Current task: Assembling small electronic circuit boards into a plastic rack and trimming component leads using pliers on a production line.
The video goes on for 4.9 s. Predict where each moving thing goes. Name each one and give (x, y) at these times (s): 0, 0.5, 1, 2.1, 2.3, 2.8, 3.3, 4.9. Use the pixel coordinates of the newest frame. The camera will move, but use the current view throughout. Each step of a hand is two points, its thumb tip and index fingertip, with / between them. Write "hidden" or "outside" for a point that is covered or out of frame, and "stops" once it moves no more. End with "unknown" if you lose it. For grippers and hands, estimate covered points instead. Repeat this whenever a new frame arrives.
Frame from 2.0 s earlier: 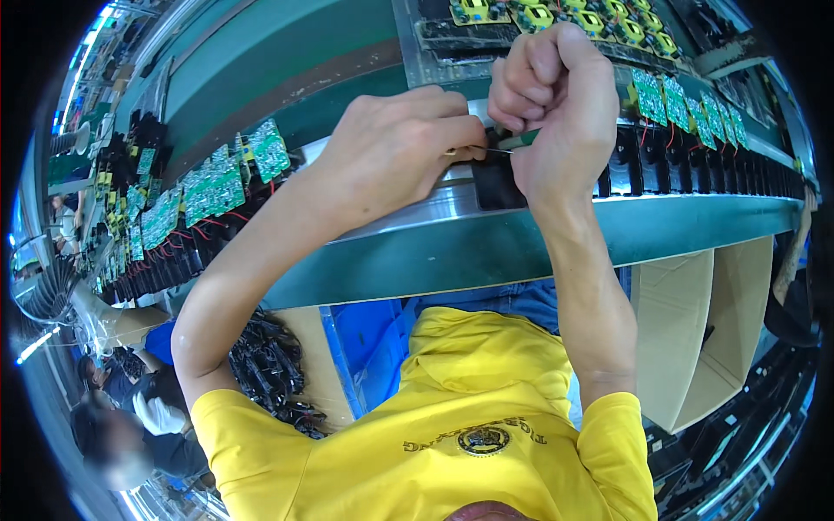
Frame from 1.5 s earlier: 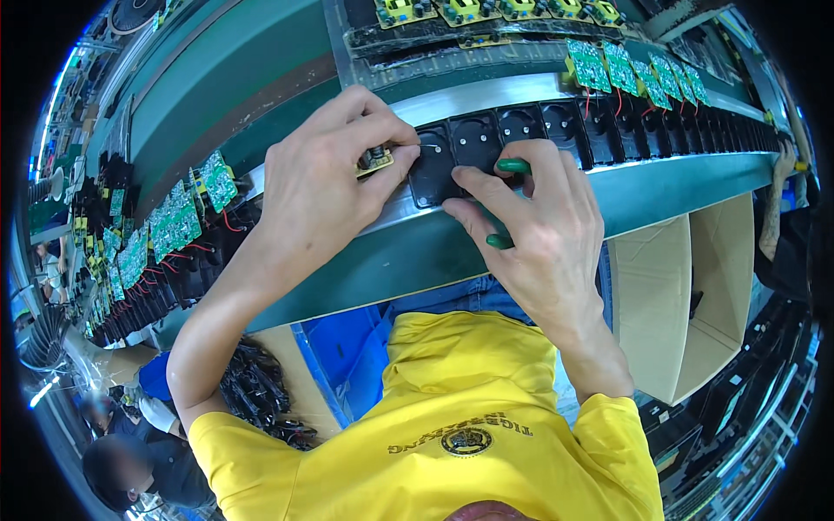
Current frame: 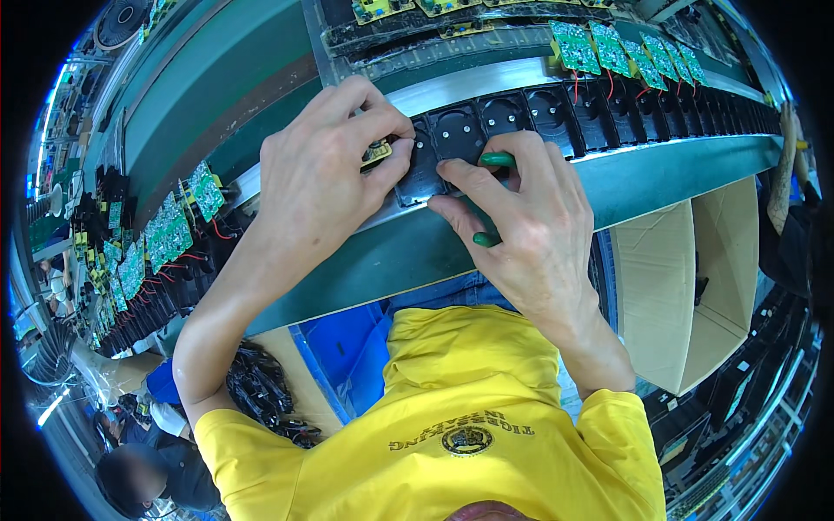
green-handled pliers: (487, 195) (488, 195) (488, 196) (422, 111) (422, 121) (467, 197) (542, 207) (582, 191)
green and yellow circuit board: (375, 154) (372, 151) (375, 153) hidden hidden (414, 77) (225, 171) (233, 165)
black plastic housing: (418, 167) (418, 167) (418, 167) (418, 167) (418, 167) (410, 163) (264, 235) (253, 217)
left hand: (388, 143)/(391, 138) (388, 146)/(388, 139) (387, 145)/(390, 138) (402, 153)/(399, 146) (405, 160)/(408, 139) (389, 72)/(418, 28) (246, 220)/(261, 194) (456, 174)/(453, 161)
right hand: (452, 197)/(454, 170) (452, 198)/(454, 171) (454, 199)/(454, 171) (418, 12)/(383, 28) (427, 26)/(373, 30) (453, 205)/(441, 178) (493, 208)/(492, 169) (508, 184)/(506, 156)

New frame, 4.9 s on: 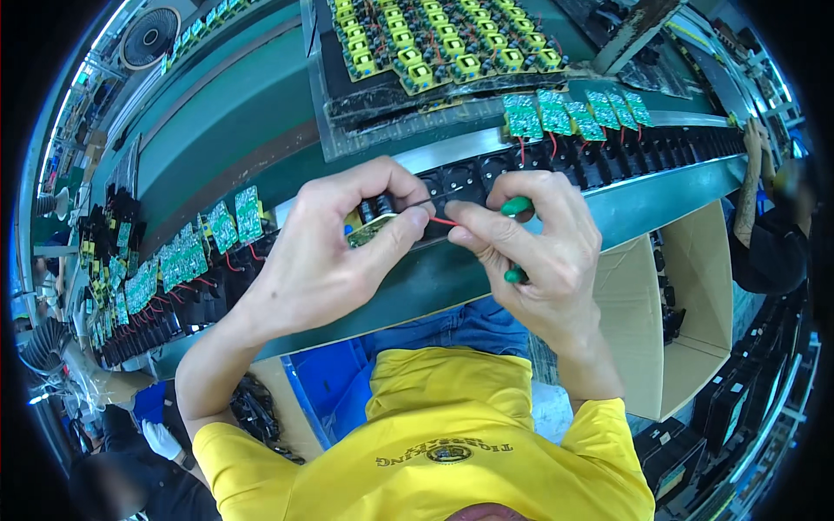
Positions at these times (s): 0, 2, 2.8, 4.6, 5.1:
green-handled pliers: (515, 234) hidden (461, 170) (487, 229) (508, 206)
green and yellow circuit board: (371, 221) (374, 196) (380, 202) (405, 196) hidden
left hand: (417, 226)/(415, 217) (393, 198)/(387, 193) (382, 193)/(396, 191) (411, 187)/(411, 186) (414, 198)/(406, 197)

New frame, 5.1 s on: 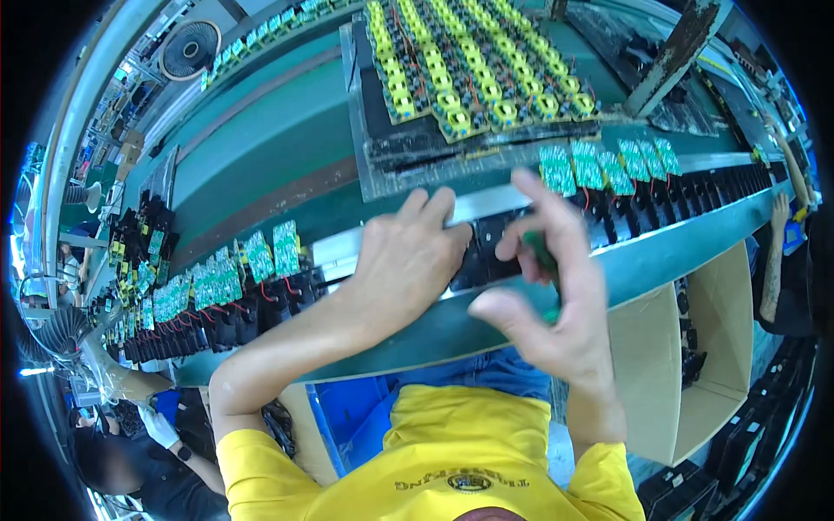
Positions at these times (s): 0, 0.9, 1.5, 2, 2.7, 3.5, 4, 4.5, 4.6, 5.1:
green-handled pliers: (545, 263) (482, 232) (515, 272) (561, 283) (572, 241) (626, 315) (625, 253) (568, 279) (559, 284) (539, 282)
green and yellow circuit board: hidden hidden hidden hidden (416, 138) (499, 343) (525, 308) (421, 227) (425, 222) (441, 222)
black plastic housing: (469, 260) (469, 260) (391, 276) (333, 287) (325, 288) (325, 288) (325, 288) hidden hidden hidden
left hand: (452, 241)/(444, 239) (456, 245)/(453, 241) (480, 215)/(484, 187) (322, 263)/(337, 239) (418, 147)/(408, 124) (519, 316)/(556, 276) (545, 346)/(536, 270) (476, 240)/(473, 234) (465, 233)/(458, 228) (470, 225)/(464, 224)
right hand: (476, 284)/(491, 216) (499, 158)/(474, 174) (494, 282)/(487, 263) (520, 285)/(519, 256) (524, 254)/(533, 200) (554, 329)/(544, 295) (580, 311)/(553, 286) (521, 283)/(523, 252) (520, 285)/(523, 260) (513, 276)/(516, 263)

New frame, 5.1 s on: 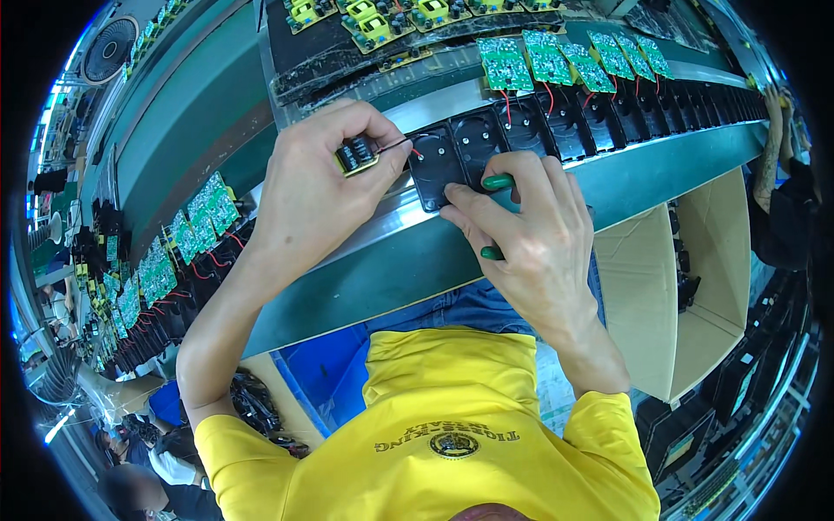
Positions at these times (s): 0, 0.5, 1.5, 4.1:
green-handled pliers: (494, 211) (492, 210) (487, 135) (510, 200)
green and yellow circuit board: (357, 156) (357, 157) (374, 172) (395, 158)
left hand: (394, 152)/(387, 152) (394, 154)/(387, 153) (380, 160)/(399, 157) (403, 149)/(405, 147)
right hand: (461, 207)/(461, 190) (459, 208)/(459, 191) (563, 24)/(462, 41) (476, 203)/(476, 181)

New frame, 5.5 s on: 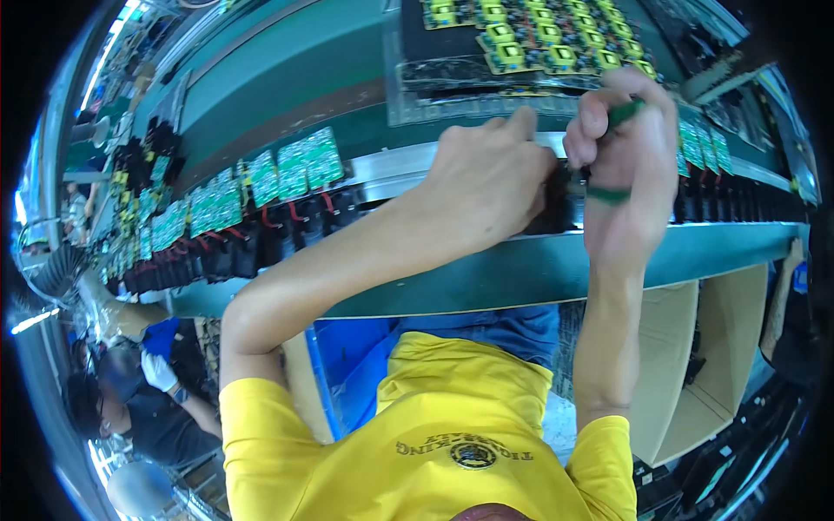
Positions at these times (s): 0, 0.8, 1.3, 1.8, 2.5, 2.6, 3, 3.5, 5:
green-handled pliers: (599, 176) (665, 261) (652, 263) (666, 175) (696, 230) (702, 240) (672, 280) (608, 240) (635, 185)
green and yellow circuit board: hidden (387, 138) (358, 142) stops
green and yellow circuit board: hidden (461, 12) (452, 9) (501, 79) (563, 288) (576, 284) (538, 200) (556, 145) (548, 166)
black plastic housing: (554, 204) (394, 221) (373, 222) stops
left hand: (528, 188)/(526, 179) (390, 188)/(408, 176) (442, 22)/(439, 2) (499, 109)/(513, 68) (612, 274)/(621, 237) (618, 312)/(619, 277) (581, 220)/(576, 212) (547, 163)/(540, 155) (526, 168)/(545, 167)
right hand: (634, 120)/(601, 98) (609, 245)/(625, 211) (596, 254)/(609, 218) (607, 192)/(626, 136) (635, 253)/(646, 228) (629, 278)/(645, 250) (592, 248)/(618, 227) (579, 230)/(591, 210) (695, 136)/(656, 111)

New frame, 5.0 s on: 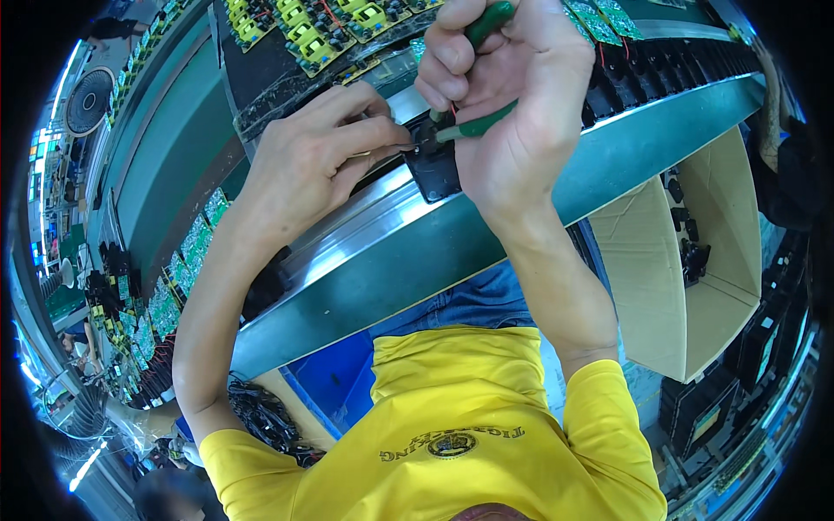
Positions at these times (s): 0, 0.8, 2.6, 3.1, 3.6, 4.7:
green-handled pliers: (463, 120) (560, 144) (508, 186) (507, 185) (508, 185) (472, 113)
green and yellow circuit board: (367, 152) (369, 142) (372, 139) (372, 134) (379, 135) (396, 151)
left hand: (375, 155)/(393, 144) (384, 149)/(387, 141) (412, 132)/(408, 133) (411, 134)/(403, 135) (411, 131)/(403, 134) (405, 151)/(398, 151)
right hand: (518, 9)/(442, 16) (483, 88)/(478, 4) (474, 188)/(471, 163) (476, 190)/(472, 164) (475, 190)/(471, 164) outside/(400, 26)

